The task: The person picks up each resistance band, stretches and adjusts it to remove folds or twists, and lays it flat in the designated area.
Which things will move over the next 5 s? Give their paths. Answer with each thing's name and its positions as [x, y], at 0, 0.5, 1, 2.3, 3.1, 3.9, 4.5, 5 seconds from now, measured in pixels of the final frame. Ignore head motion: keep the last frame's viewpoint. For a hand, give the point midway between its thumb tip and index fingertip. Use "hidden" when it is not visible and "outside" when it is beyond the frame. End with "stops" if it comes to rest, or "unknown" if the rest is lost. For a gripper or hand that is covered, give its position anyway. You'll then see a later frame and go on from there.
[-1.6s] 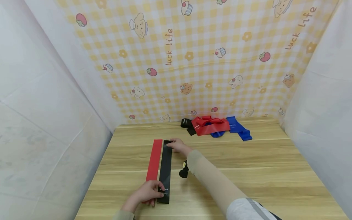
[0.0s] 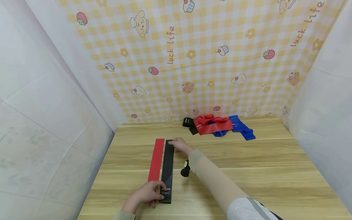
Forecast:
black resistance band: [168, 169] [169, 169] [168, 168] [183, 176] stops
red resistance band: [215, 128] [215, 128] [215, 128] [215, 128] [218, 127] [218, 122] [214, 119] [213, 116]
left hand: [163, 197] [163, 197] [163, 196] [169, 176] [180, 157] [183, 160] stops
right hand: [168, 144] [168, 140] [169, 138] [190, 134] [199, 130] [205, 124] [215, 109] [212, 97]

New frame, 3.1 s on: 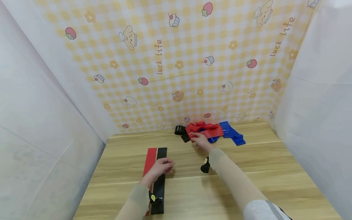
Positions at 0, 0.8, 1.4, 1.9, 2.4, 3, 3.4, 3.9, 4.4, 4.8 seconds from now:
red resistance band: [209, 133] [208, 128] [204, 125] [203, 122] [195, 120] [200, 118] [201, 132] [202, 135] [197, 140] [196, 141]
left hand: [172, 165] [175, 168] [175, 169] [175, 169] [177, 167] [176, 168] [178, 170] [181, 171] [186, 164] [188, 164]
right hand: [190, 137] [196, 131] [205, 116] [201, 104] [197, 96] [203, 97] [203, 126] [197, 145] [191, 152] [194, 153]

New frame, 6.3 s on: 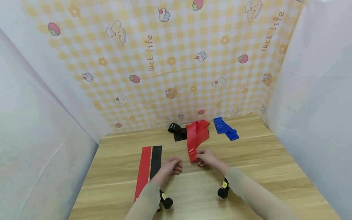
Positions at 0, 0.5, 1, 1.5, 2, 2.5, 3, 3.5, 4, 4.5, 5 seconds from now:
red resistance band: [192, 141] [202, 131] [207, 125] [215, 122] [218, 131] [213, 128] [210, 118] [204, 118] [194, 121] [201, 134] [196, 143]
red resistance band: [202, 131] [202, 131] [197, 129] [202, 123] [185, 117] [185, 127] [183, 129] stops
left hand: [179, 161] [182, 153] [193, 146] [190, 130] [172, 112] [171, 133] [174, 137] [184, 139] [189, 142] [186, 136] [179, 130]
right hand: [194, 157] [206, 137] [212, 122] [223, 118] [231, 124] [220, 120] [214, 107] [206, 100] [199, 107] [209, 126] [214, 148]

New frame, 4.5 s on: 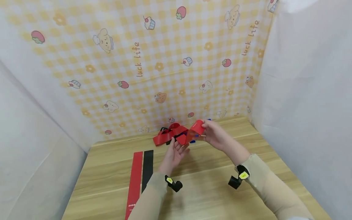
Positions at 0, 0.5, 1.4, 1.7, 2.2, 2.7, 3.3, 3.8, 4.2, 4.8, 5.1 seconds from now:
red resistance band: [190, 134] [185, 143] [169, 153] [166, 154] [161, 156] [159, 161] [159, 164] [158, 165] [157, 168] [159, 172] [159, 173]
left hand: [176, 138] [169, 132] [149, 130] [148, 131] [145, 131] [145, 132] [146, 135] [145, 137] [146, 139] [150, 142] [151, 144]
right hand: [196, 126] [201, 147] [187, 176] [184, 175] [175, 184] [172, 189] [168, 195] [166, 198] [163, 201] [162, 206] [162, 207]

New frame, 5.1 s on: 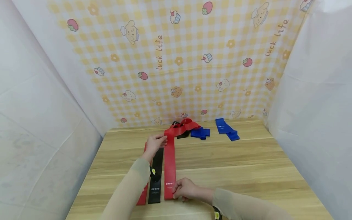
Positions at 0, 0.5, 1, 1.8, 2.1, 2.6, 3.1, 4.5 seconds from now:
left hand: [164, 136] [165, 139] [164, 141] [166, 145] stops
right hand: [171, 197] [169, 199] [170, 199] [170, 202] [170, 202] [170, 202] [171, 196] [181, 136]

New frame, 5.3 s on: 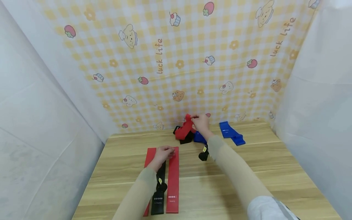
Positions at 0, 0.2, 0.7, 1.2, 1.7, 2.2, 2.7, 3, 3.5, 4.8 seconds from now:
red resistance band: [186, 128] [187, 125] [189, 114] [189, 116] [182, 119] [175, 127] [179, 125] [183, 128] [183, 135] [190, 161]
left hand: [171, 150] [171, 149] [171, 145] [174, 144] [173, 145] [179, 147] [174, 148] [170, 143] [159, 142] [156, 155]
right hand: [189, 118] [191, 109] [190, 95] [188, 92] [179, 94] [173, 99] [178, 99] [185, 102] [201, 116] [220, 160]

